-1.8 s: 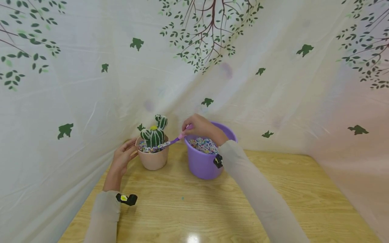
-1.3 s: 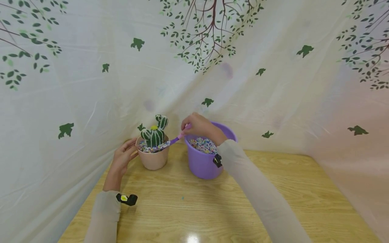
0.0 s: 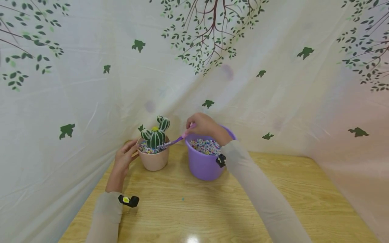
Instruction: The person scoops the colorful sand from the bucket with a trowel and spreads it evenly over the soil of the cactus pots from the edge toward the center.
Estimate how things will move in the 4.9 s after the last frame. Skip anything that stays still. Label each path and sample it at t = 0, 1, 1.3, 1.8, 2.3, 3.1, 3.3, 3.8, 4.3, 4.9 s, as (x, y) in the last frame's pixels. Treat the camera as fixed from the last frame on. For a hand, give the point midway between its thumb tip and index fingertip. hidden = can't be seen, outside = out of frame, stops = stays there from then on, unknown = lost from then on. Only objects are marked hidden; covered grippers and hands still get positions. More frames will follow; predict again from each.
purple trowel with pink handle: (177, 140) (177, 141) (174, 141) (171, 142) (172, 141) (224, 134) (228, 135) (231, 135) (227, 139) (224, 140)
left hand: (138, 142) (139, 141) (139, 141) (140, 141) (140, 141) (162, 127) (183, 132) (190, 136) stops
right hand: (187, 133) (186, 134) (184, 134) (181, 135) (184, 134) (231, 132) (234, 133) (234, 131) (231, 134) (229, 136)

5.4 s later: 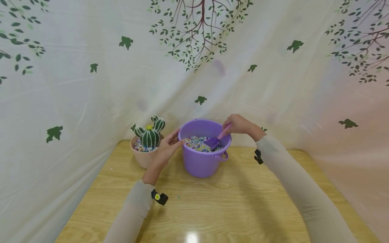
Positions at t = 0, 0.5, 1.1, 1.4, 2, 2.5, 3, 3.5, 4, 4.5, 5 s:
purple trowel with pink handle: (218, 138) (217, 140) (215, 140) (214, 140) (214, 140) (214, 139) (215, 139) (215, 136) (211, 131) (202, 129) (189, 132)
left hand: (182, 134) (182, 134) (183, 134) (182, 134) (182, 135) (182, 134) (182, 134) (182, 135) (174, 137) (149, 133) (132, 139)
right hand: (223, 134) (223, 136) (223, 137) (224, 136) (225, 136) (226, 135) (226, 136) (227, 132) (223, 128) (214, 125) (201, 127)

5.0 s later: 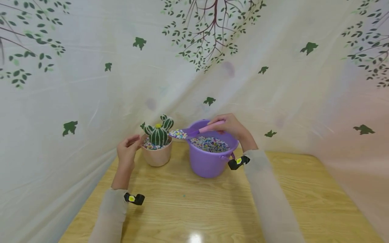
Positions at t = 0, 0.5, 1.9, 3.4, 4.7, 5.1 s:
purple trowel with pink handle: (197, 132) (187, 134) (179, 137) stops
right hand: (209, 127) (198, 130) (190, 131) stops

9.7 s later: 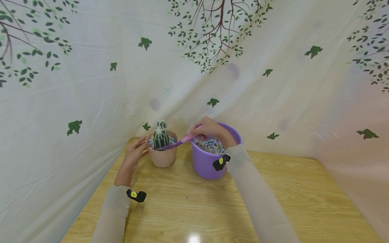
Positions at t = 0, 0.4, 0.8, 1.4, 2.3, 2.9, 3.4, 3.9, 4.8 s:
purple trowel with pink handle: (179, 142) (178, 142) (180, 142) (187, 137) (228, 135) (230, 140) (229, 144) (227, 145) hidden
right hand: (190, 135) (190, 135) (191, 134) (198, 130) (237, 130) (240, 137) (237, 140) (235, 142) unknown

